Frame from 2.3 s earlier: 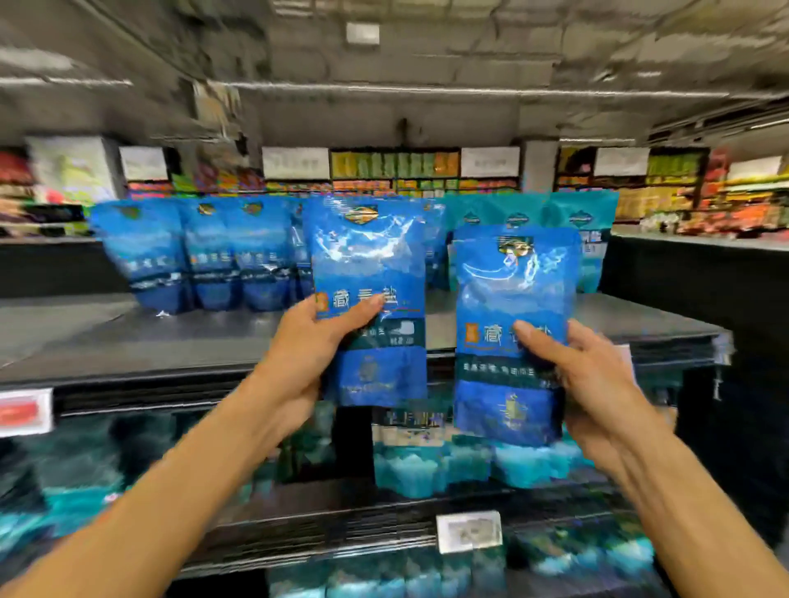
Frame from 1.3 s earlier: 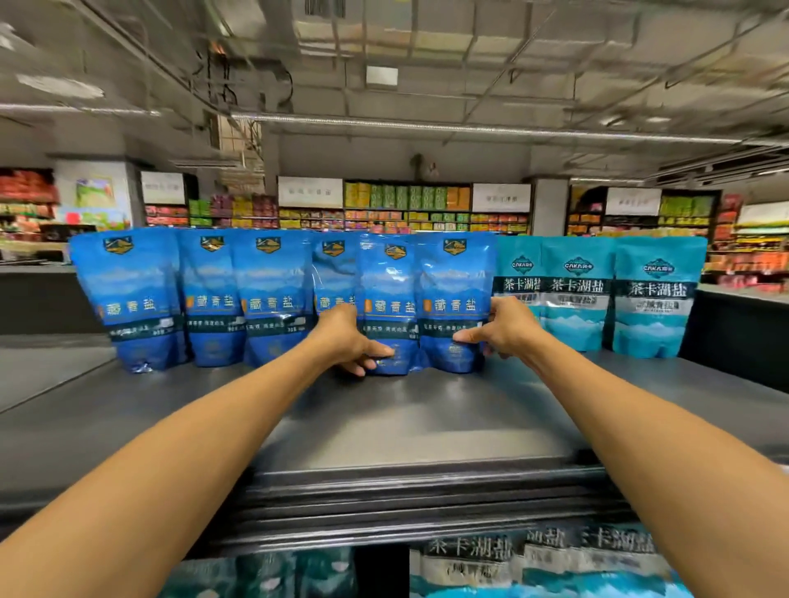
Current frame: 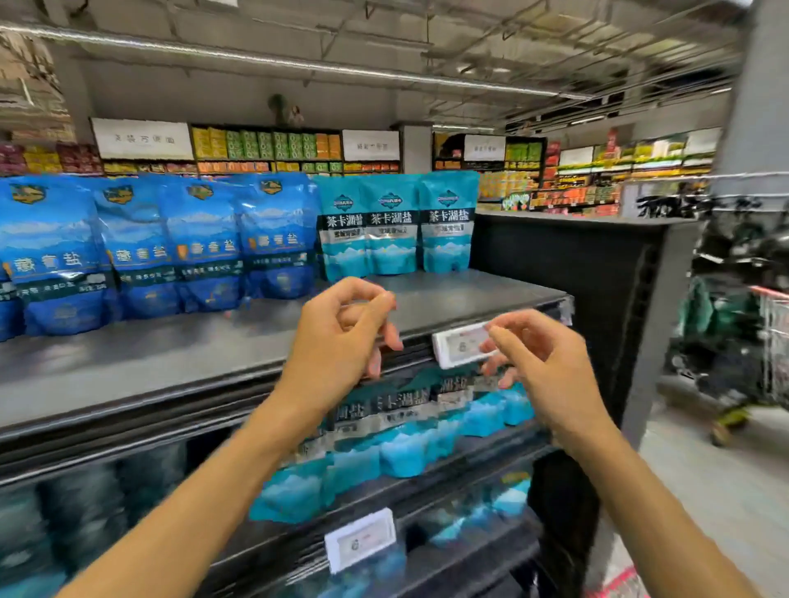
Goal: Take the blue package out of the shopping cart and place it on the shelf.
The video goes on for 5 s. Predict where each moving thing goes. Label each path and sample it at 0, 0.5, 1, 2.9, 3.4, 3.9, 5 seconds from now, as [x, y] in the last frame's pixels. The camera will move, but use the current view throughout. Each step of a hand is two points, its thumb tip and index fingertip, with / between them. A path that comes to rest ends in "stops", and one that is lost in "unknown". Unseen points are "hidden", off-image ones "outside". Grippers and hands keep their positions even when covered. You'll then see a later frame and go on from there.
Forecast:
blue salt pouch: hidden hidden hidden outside [592, 517] [330, 372] outside
blue salt pouch: hidden hidden hidden hidden outside [482, 404] outside
left hand: [385, 296]/[387, 312] outside outside outside [597, 538]/[572, 505] [335, 391]/[331, 357] outside
right hand: [490, 331]/[487, 334] outside outside unknown

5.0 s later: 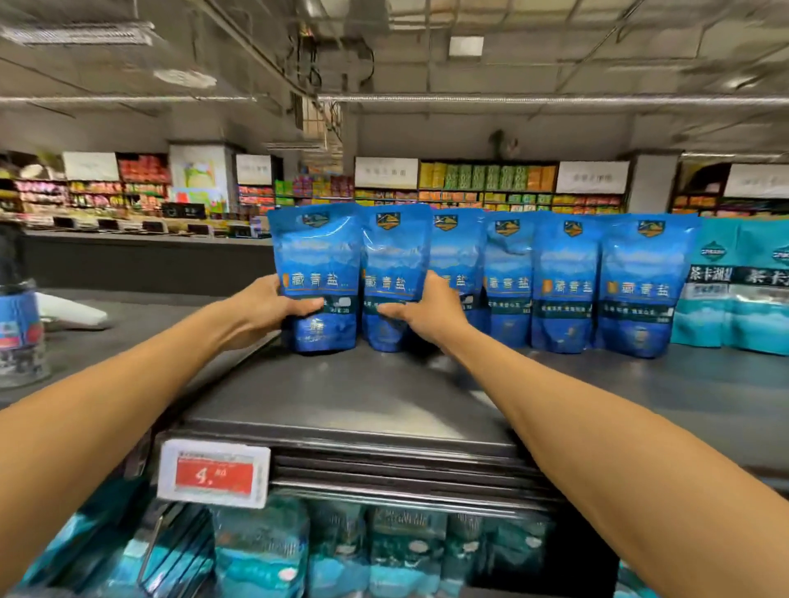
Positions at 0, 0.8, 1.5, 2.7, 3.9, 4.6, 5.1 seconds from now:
left hand: [323, 308]/[329, 292] [321, 329]/[296, 307] [348, 277]/[345, 286] unknown
right hand: [377, 305]/[401, 293] [375, 320]/[423, 319] [502, 305]/[499, 317] unknown

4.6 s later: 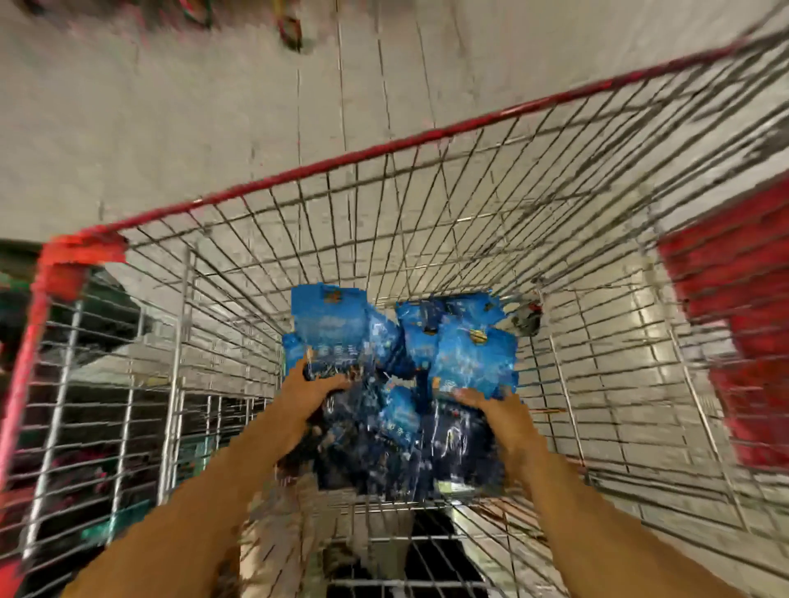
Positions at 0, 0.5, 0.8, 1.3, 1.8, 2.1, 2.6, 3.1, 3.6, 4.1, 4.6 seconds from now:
blue salt pouch: [469, 397] [286, 385] hidden hidden hidden hidden hidden hidden hidden hidden hidden
left hand: [352, 376]/[323, 366] outside unknown
right hand: [456, 396]/[469, 379] [324, 314]/[391, 268] unknown

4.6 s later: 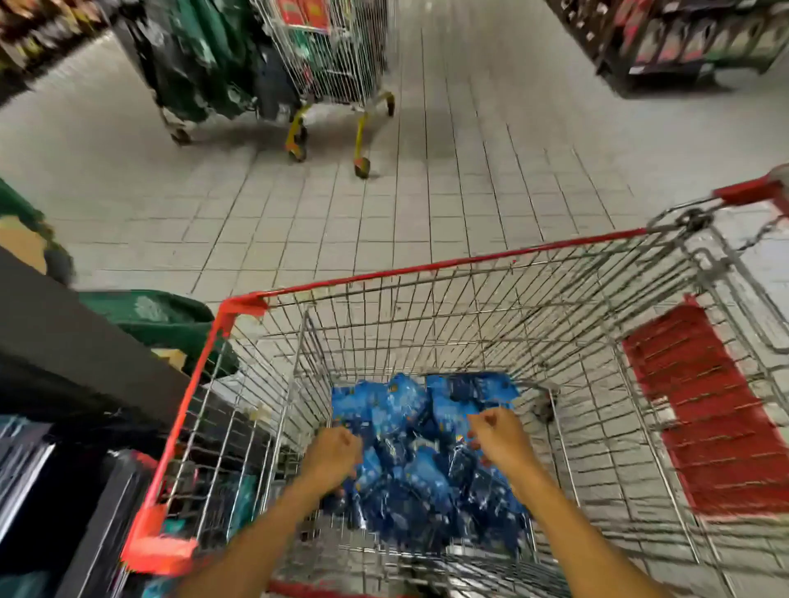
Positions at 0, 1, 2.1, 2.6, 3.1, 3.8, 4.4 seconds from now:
blue salt pouch: [353, 413] [353, 411] [352, 403] [61, 484] hidden hidden hidden
blue salt pouch: hidden [470, 451] [450, 418] [279, 545] hidden hidden hidden
left hand: [353, 441]/[359, 461] [362, 420]/[336, 426] [362, 410]/[347, 391] [67, 525]/[15, 473] unknown
right hand: [469, 414]/[476, 435] [441, 447]/[475, 462] [433, 431]/[437, 434] unknown

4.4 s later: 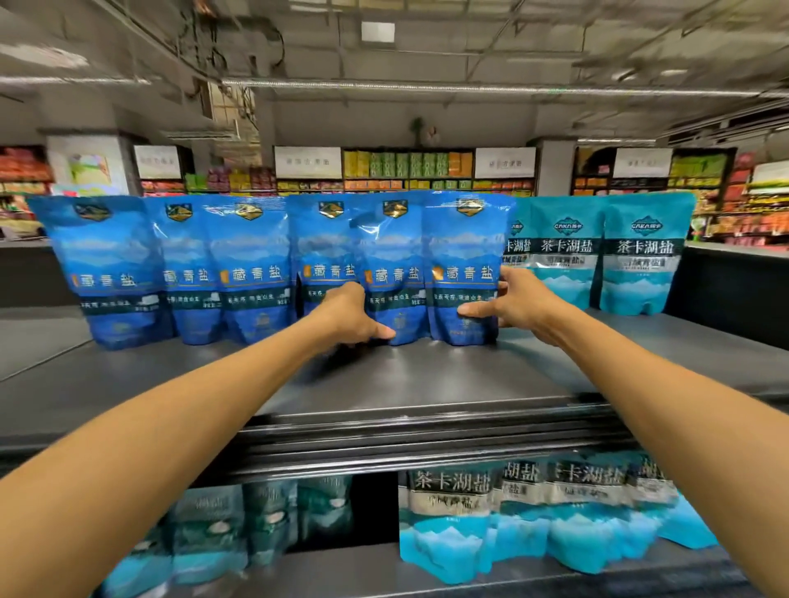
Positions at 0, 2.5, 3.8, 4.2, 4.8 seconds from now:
left hand: [396, 335]/[363, 326] outside outside outside outside

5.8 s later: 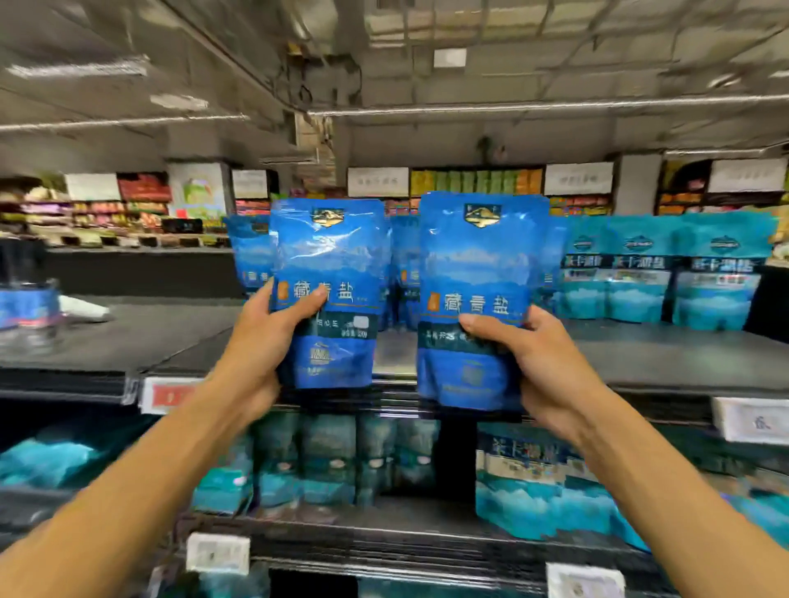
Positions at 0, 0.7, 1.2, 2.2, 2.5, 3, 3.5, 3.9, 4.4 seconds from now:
blue salt pouch: [329, 292] [248, 278] [252, 275] [264, 280] hidden hidden hidden hidden hidden
blue salt pouch: [478, 300] [318, 277] [311, 275] [324, 280] hidden hidden hidden hidden hidden
left hand: [327, 295]/[325, 281] [253, 323]/[255, 302] [262, 324]/[251, 305] [400, 376]/[400, 381] [674, 542]/[662, 551] outside outside outside outside
right hand: [460, 326]/[458, 311] [312, 316]/[347, 306] [310, 316]/[347, 305] [541, 393]/[539, 403] outside unknown

